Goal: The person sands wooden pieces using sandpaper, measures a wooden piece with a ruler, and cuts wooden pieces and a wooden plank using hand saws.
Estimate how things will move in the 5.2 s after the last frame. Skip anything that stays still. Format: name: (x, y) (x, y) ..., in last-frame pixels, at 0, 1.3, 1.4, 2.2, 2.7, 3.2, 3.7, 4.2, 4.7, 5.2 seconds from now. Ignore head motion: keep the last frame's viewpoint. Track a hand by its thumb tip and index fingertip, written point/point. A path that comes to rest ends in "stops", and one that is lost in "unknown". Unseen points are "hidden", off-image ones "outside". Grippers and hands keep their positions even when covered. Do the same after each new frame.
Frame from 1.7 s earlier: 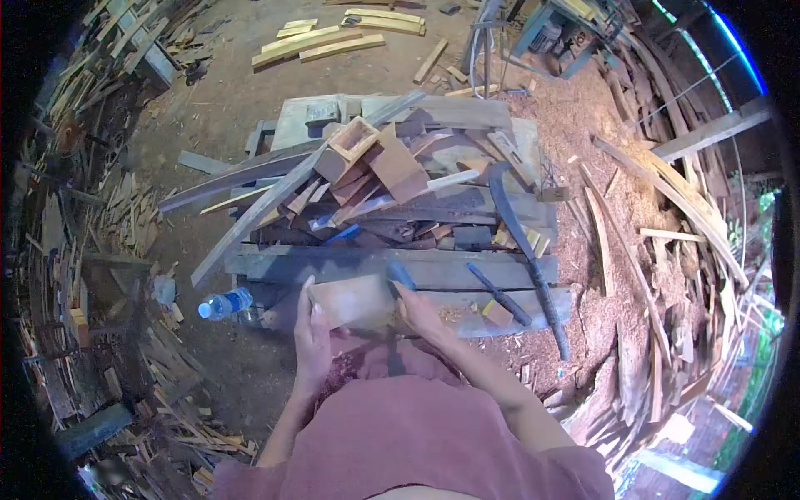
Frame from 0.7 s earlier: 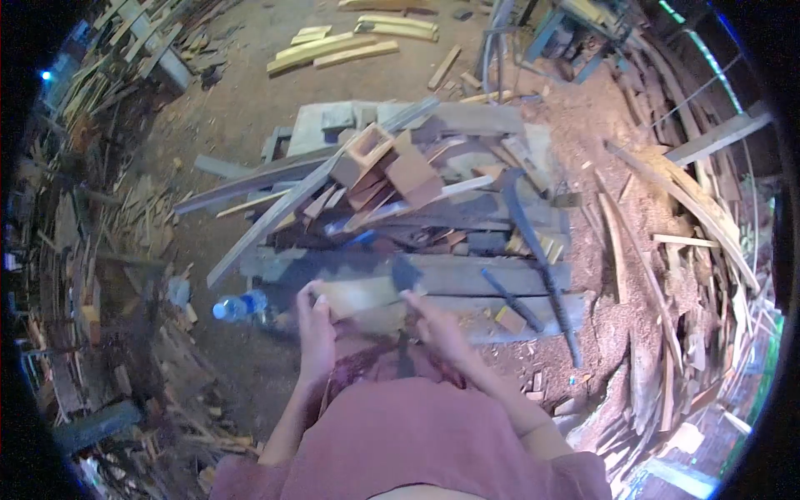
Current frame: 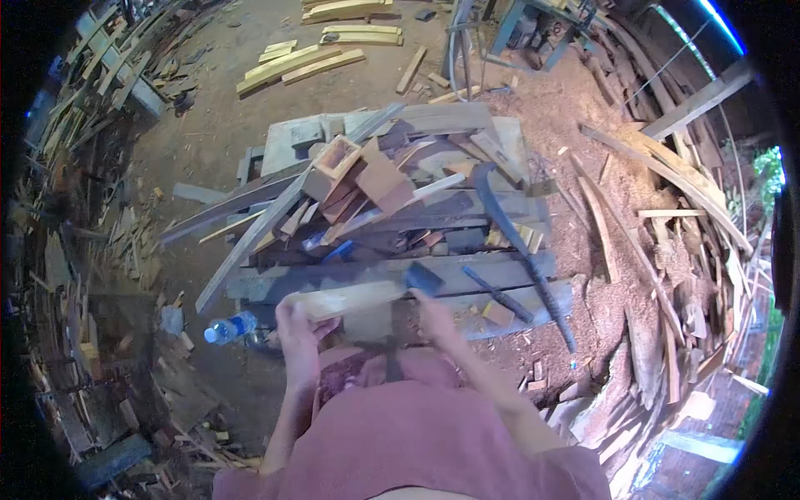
flat pale wooden board: (350, 299) (371, 157) stops
dark sandpaper sheet: (422, 279) (467, 291) (465, 287) (392, 303) (420, 304) (442, 276) (507, 150) (492, 175) stops
left hand: (298, 304)/(302, 295) (337, 183)/(346, 183) (340, 219)/(349, 220) (384, 313)/(379, 282) (404, 308)/(410, 303) (382, 331)/(374, 333) (381, 375)/(379, 376) (403, 411)/(404, 410) (397, 353)/(394, 355) (419, 375)/(417, 377)
right hand: (418, 314)/(411, 292) (473, 321)/(475, 306) (471, 316)/(472, 301) (411, 324)/(398, 309) (472, 288)/(431, 283) (443, 296)/(449, 285) (512, 166)/(516, 163) (500, 183)/(503, 167) (534, 279)/(543, 259) (538, 284)/(543, 273)

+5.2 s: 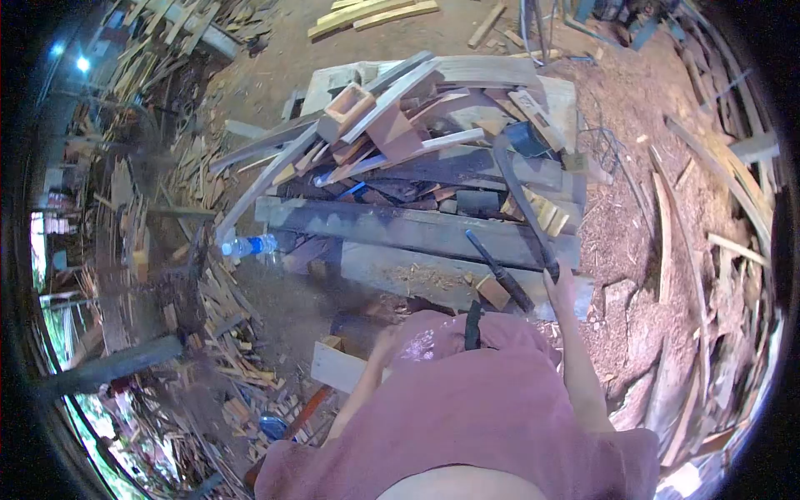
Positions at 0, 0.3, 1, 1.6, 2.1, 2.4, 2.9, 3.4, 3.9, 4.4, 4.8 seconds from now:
long curved dark machete: (540, 237) (540, 262) (539, 266) (502, 273) (479, 281) (476, 278) (470, 288) (459, 290) (449, 292) (453, 288) (455, 288)
left hand: (401, 328)/(402, 330) (400, 330)/(401, 336) (413, 325)/(414, 329) (410, 334)/(414, 336) (383, 306)/(380, 307) (357, 284)/(356, 284) (129, 372)/(131, 406) unknown
right hand: (546, 272)/(557, 261) (546, 297)/(556, 289) (540, 305)/(550, 302) (510, 300)/(516, 286) (490, 320)/(502, 307) (475, 321)/(487, 311) (462, 325)/(473, 315) unknown

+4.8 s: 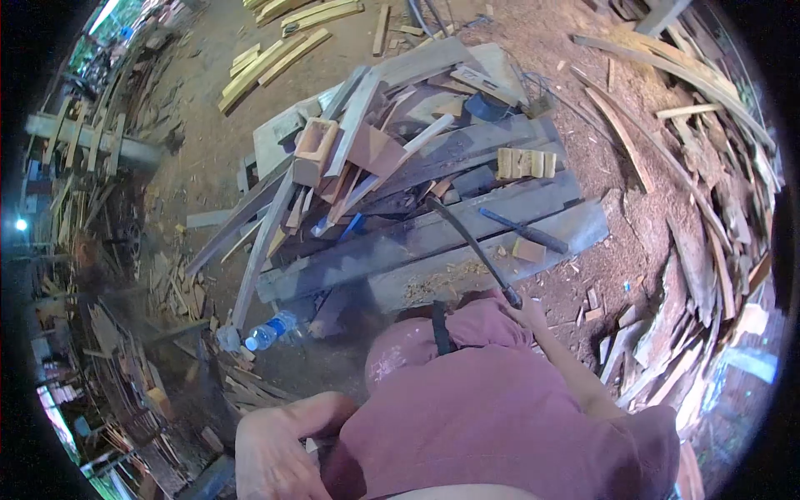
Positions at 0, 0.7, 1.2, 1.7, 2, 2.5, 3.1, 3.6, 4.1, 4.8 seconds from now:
long curved dark machete: (491, 267) (500, 247) (481, 261) (451, 278) (469, 255) (445, 278) (440, 274) (448, 262) (487, 259) (514, 260)
left hand: outside outside outside outside outside outside outside outside (348, 247)/(345, 247) (355, 228)/(348, 227)
right hand: (503, 306)/(514, 295) (510, 291)/(524, 286) (495, 300)/(507, 293) (482, 311)/(492, 293) (489, 295)/(501, 279) (488, 301)/(495, 281) (490, 288)/(493, 270) (496, 271)/(495, 256) (540, 266)/(540, 254) (545, 295)/(553, 284)

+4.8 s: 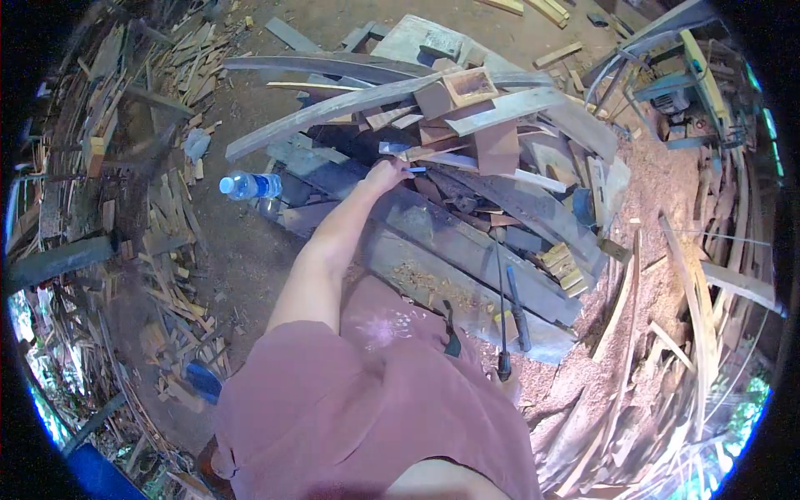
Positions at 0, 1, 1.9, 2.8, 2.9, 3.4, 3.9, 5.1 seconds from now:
long curved dark machete: (502, 331) (524, 311) (571, 267) (567, 282) stops
blue ruler: (414, 170) (440, 197) (454, 234) (453, 246) (455, 252) (481, 265) (479, 264) (421, 271)
long narrow pale wooden strip: (478, 165) (478, 165) (478, 165) (478, 165) (478, 165) (483, 166) (459, 193) (448, 248)
left hand: (412, 179)/(407, 171) (419, 165)/(425, 170) (456, 202)/(455, 203) (452, 228)/(459, 227) (454, 233)/(460, 232) (394, 166)/(391, 142) (408, 223)/(400, 232) (383, 283)/(394, 302)
right hand: (492, 371)/(503, 368) (511, 353)/(521, 352) (562, 295)/(577, 294) (472, 290)/(491, 262) (454, 287)/(469, 257) (484, 282)/(476, 274) (474, 293)/(473, 285) (438, 311)/(439, 285)

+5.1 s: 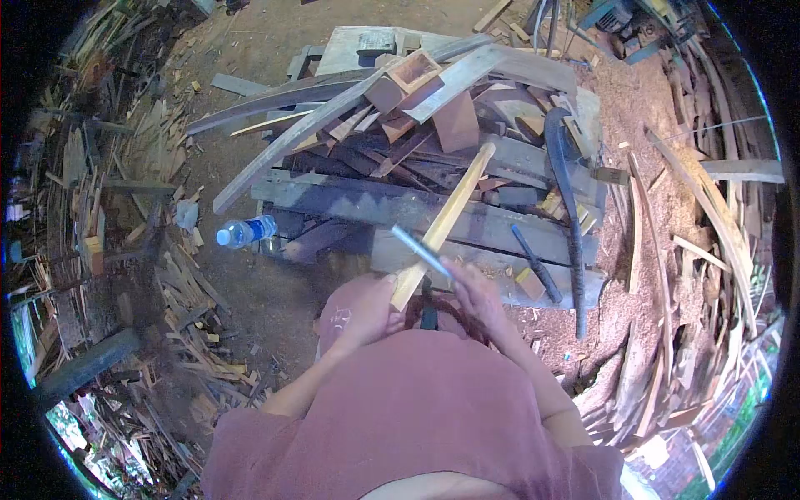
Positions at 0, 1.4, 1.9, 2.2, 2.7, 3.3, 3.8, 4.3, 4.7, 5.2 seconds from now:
blue ruler: (422, 252) (424, 261) (479, 265) (420, 223) (435, 240) (494, 283) (518, 199) (515, 165) (513, 164) (519, 204)
long narrow pale wooden strip: (444, 225) (435, 223) (431, 224) (442, 217) (436, 218) (435, 201) (434, 192) (448, 196) (446, 197) (441, 198)
left hand: (390, 275)/(407, 290) (387, 285)/(388, 271) (384, 284)/(383, 276) (393, 275)/(391, 271) (389, 271)/(391, 268) (371, 248)/(371, 239) (462, 194)/(467, 173) (475, 196)/(475, 179) stops
right hand: (452, 286)/(444, 260) (449, 295)/(443, 266) (484, 303)/(487, 278) (443, 270)/(445, 239) (445, 275)/(447, 242) (494, 316)/(500, 293) (519, 227)/(525, 214) (519, 200)/(525, 185) (517, 201)/(523, 182) (519, 224)/(526, 206)

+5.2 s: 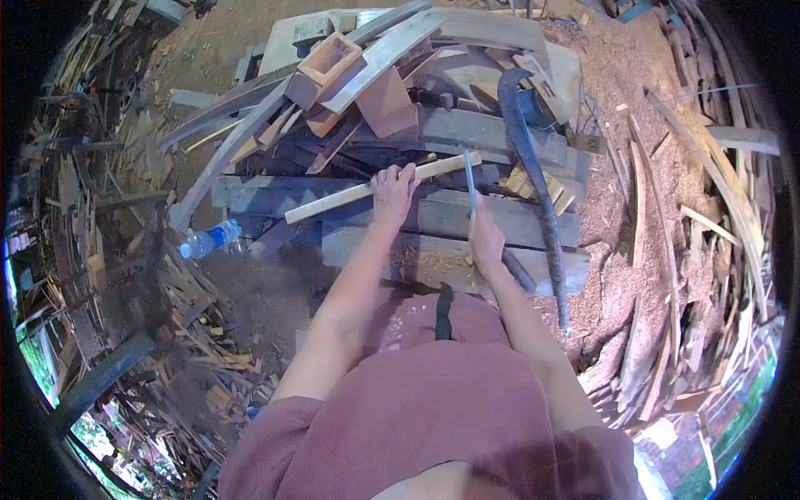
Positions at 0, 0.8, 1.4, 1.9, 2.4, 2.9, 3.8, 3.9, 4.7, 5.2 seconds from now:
blue ruler: (471, 185) (447, 216) (426, 186) (415, 179) (446, 210) (412, 187) (410, 191) (422, 206) (477, 153) (429, 171)
long narrow pale wooden strip: (382, 186) (382, 224) (381, 223) (382, 223) (395, 215) (390, 218) (389, 216) (387, 219) (389, 202) (389, 202)
left hand: (416, 181)/(412, 166) (411, 223)/(409, 206) (410, 220)/(407, 205) (408, 221)/(406, 203) (423, 209)/(415, 197) (389, 226)/(391, 210) (388, 225)/(391, 211) (384, 230)/(385, 216) (357, 297)/(349, 290) (324, 326)/(329, 327)
right hand: (473, 209)/(479, 188) (462, 249)/(463, 221) (443, 225)/(439, 195) (432, 219)/(430, 188) (454, 247)/(454, 217) (429, 220)/(423, 194) (428, 223)/(422, 196) (440, 235)/(435, 208) (490, 173)/(494, 153) (426, 212)/(427, 190)

